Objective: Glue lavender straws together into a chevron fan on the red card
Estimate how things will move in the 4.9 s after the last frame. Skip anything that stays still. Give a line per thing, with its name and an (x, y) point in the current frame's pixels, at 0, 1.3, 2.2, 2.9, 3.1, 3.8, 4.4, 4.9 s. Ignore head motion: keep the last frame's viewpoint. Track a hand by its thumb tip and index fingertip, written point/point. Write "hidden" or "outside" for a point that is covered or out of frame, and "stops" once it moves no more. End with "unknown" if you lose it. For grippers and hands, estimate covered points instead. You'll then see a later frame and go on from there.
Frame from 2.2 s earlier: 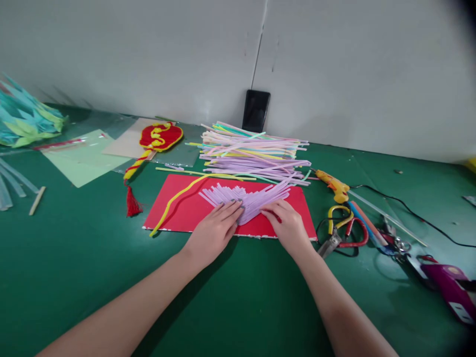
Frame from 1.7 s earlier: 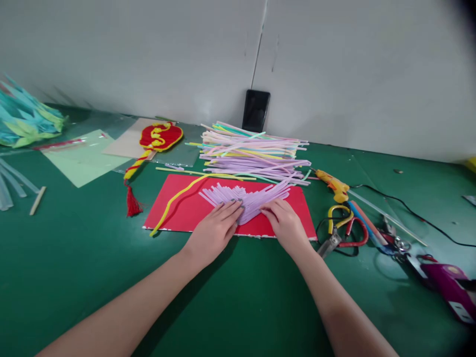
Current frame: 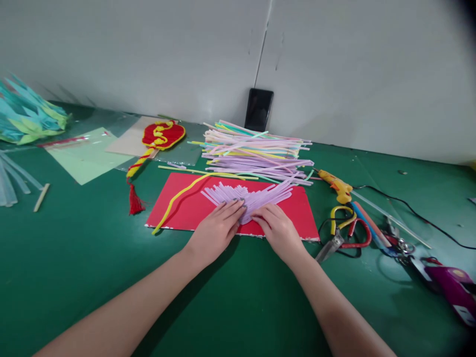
right hand: (256, 216)/(249, 218) (255, 219)/(249, 218) (255, 217)/(249, 218) (255, 218)/(248, 218) (253, 220)/(246, 221) (250, 249)/(245, 227) (248, 247)/(243, 226) (251, 244)/(245, 227)

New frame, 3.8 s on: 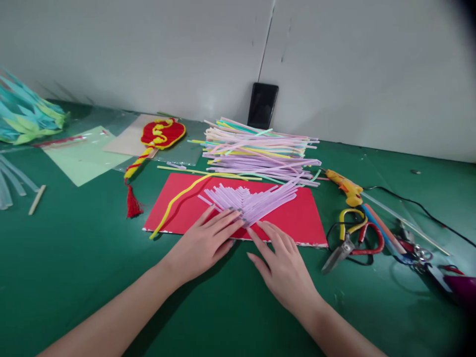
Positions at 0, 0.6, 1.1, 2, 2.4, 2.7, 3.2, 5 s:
left hand: (230, 241)/(244, 223) (228, 242)/(244, 225) (227, 241)/(244, 225) (228, 242)/(244, 227) (227, 241)/(244, 226) (227, 241)/(245, 226) (228, 242)/(245, 226) (267, 223)/(273, 211)
right hand: (253, 255)/(247, 232) (251, 253)/(245, 231) (254, 250)/(247, 231) stops

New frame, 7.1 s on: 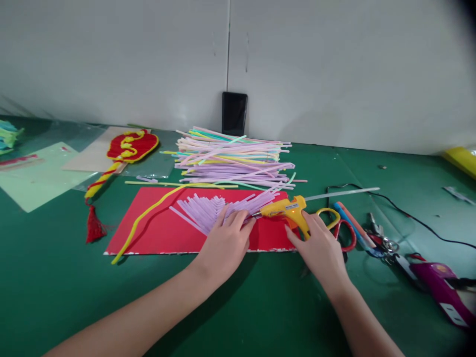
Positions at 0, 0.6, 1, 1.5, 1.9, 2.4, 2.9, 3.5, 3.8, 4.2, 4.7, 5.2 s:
yellow hot glue gun: (289, 210) (286, 210) (283, 211) (284, 210) (284, 211) (284, 211) (285, 211) (289, 210) (292, 210) (294, 210) (299, 209) (301, 209)
left hand: (245, 233)/(257, 219) (233, 229)/(245, 225) (236, 227)/(245, 226) (237, 226)/(245, 226) (237, 227)/(244, 226) stops
right hand: (290, 227)/(297, 213) (288, 227)/(294, 212) (288, 227)/(291, 212) (290, 227)/(290, 212) (289, 227)/(290, 213) (290, 227)/(291, 214) (291, 227)/(291, 214) (294, 226)/(295, 214) (296, 226)/(298, 213) (298, 226)/(300, 212) (301, 225)/(305, 212) (303, 224)/(307, 212)

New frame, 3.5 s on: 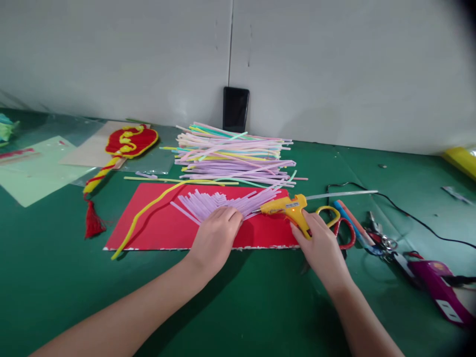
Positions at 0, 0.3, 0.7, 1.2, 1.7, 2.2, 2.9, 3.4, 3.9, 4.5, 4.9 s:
yellow hot glue gun: (289, 207) (292, 207) (294, 207) (299, 206) (301, 206) (322, 202) (325, 207) stops
right hand: (294, 223)/(295, 211) (296, 223)/(298, 210) (298, 223)/(300, 210) (301, 222)/(305, 210) (303, 221)/(307, 210) (311, 214)/(323, 211) (300, 217)/(297, 206) (261, 236)/(253, 218) (263, 237)/(253, 220) (261, 239)/(250, 221) (259, 240)/(248, 221)

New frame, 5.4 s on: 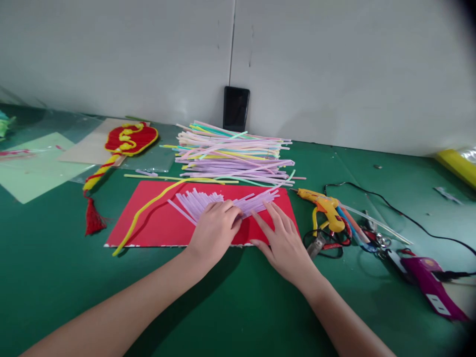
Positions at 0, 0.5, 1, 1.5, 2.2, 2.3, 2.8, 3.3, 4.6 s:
lavender chevron fan of straws: (223, 204) (223, 204) (223, 204) (219, 214) (226, 212) (226, 212) (236, 185) (207, 214) (209, 208)
yellow hot glue gun: (324, 204) (324, 204) (324, 204) (324, 204) (326, 202) (333, 199) (381, 192) (359, 191) (296, 191)
left hand: (238, 217)/(241, 217) (238, 217)/(242, 217) (238, 215)/(243, 212) (206, 207)/(210, 204) (234, 214)/(238, 202) (235, 213)/(238, 206) (240, 170)/(237, 162) (190, 215)/(192, 214) (214, 196)/(211, 192)
right hand: (252, 241)/(252, 213) (256, 235)/(256, 207) (266, 229)/(267, 202) (304, 213)/(298, 205) (317, 205)/(321, 217) (323, 203)/(324, 214) (349, 199)/(347, 211) (331, 198)/(332, 204) (276, 204)/(290, 206)

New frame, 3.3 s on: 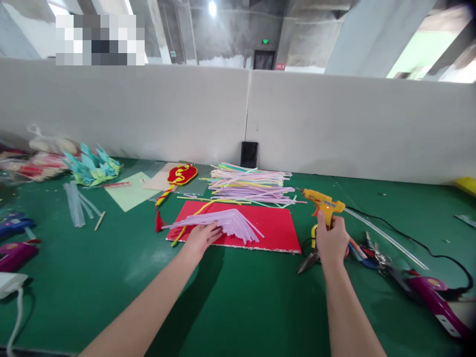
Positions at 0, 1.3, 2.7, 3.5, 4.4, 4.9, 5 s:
lavender chevron fan of straws: (229, 222) (231, 218) (238, 226) (239, 225) (240, 216) stops
yellow hot glue gun: (325, 203) (284, 203) (268, 203) stops
left hand: (219, 221)/(220, 221) (234, 210)/(232, 207) (246, 214)/(244, 215) (244, 216)/(242, 214) (240, 206)/(242, 202) stops
right hand: (320, 213)/(325, 220) (278, 217)/(291, 221) (262, 220)/(269, 222) (264, 220)/(275, 224) (272, 223)/(279, 219) stops

